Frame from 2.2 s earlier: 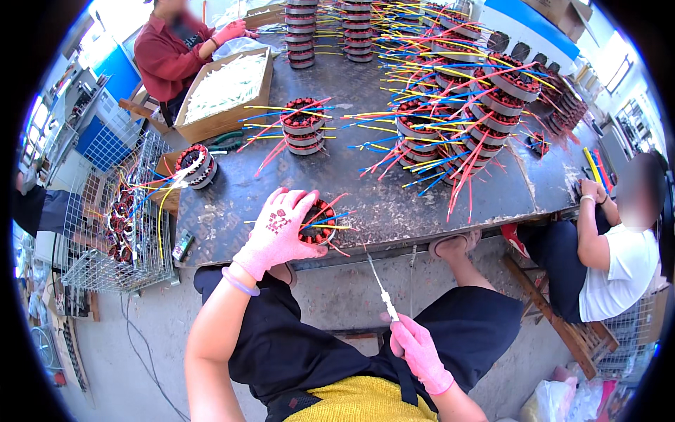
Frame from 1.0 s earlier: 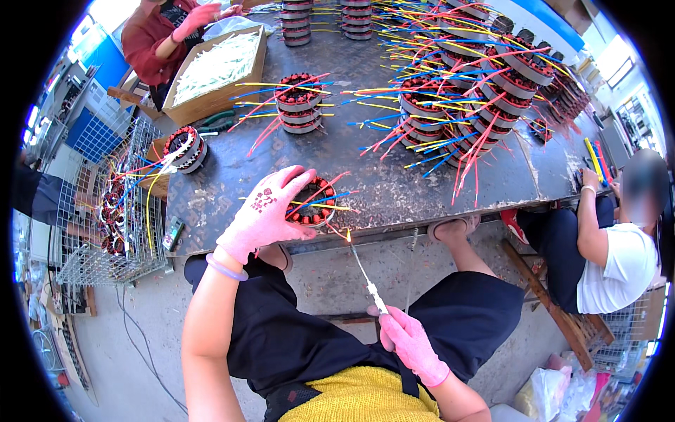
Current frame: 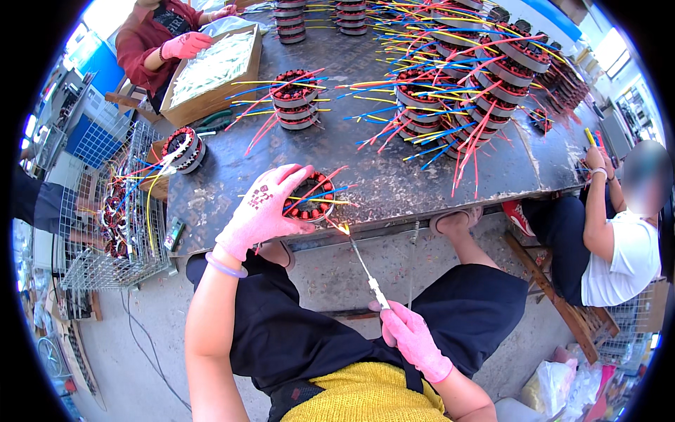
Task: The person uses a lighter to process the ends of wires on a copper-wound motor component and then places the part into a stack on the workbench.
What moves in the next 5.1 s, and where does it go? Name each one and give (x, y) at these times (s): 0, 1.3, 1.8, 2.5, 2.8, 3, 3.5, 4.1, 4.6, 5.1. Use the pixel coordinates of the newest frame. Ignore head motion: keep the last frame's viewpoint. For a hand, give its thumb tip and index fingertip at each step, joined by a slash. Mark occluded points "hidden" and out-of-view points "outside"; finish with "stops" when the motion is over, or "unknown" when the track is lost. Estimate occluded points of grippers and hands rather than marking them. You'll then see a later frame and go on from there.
left hand: (304, 229)/(310, 168) (307, 229)/(310, 169) (306, 230)/(307, 170) (308, 230)/(307, 167) (306, 230)/(307, 167) (307, 229)/(308, 169) (307, 228)/(307, 168) (306, 229)/(307, 168) (301, 234)/(315, 177) (307, 235)/(319, 179)

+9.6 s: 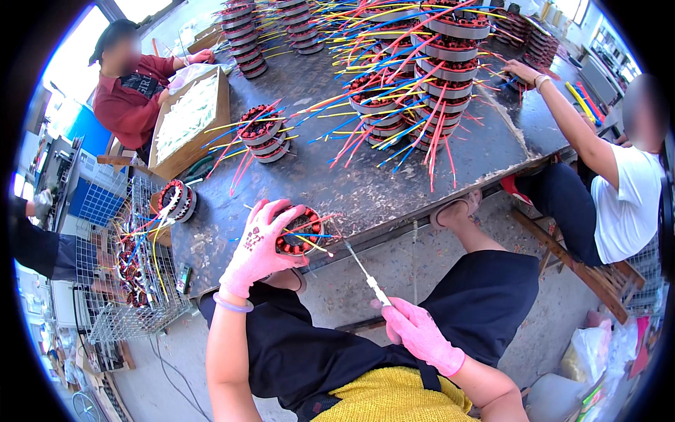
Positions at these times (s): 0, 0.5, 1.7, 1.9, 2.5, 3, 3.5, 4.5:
left hand: (300, 265)/(301, 209) (306, 265)/(326, 233) (300, 262)/(298, 206) (299, 262)/(298, 206) unknown

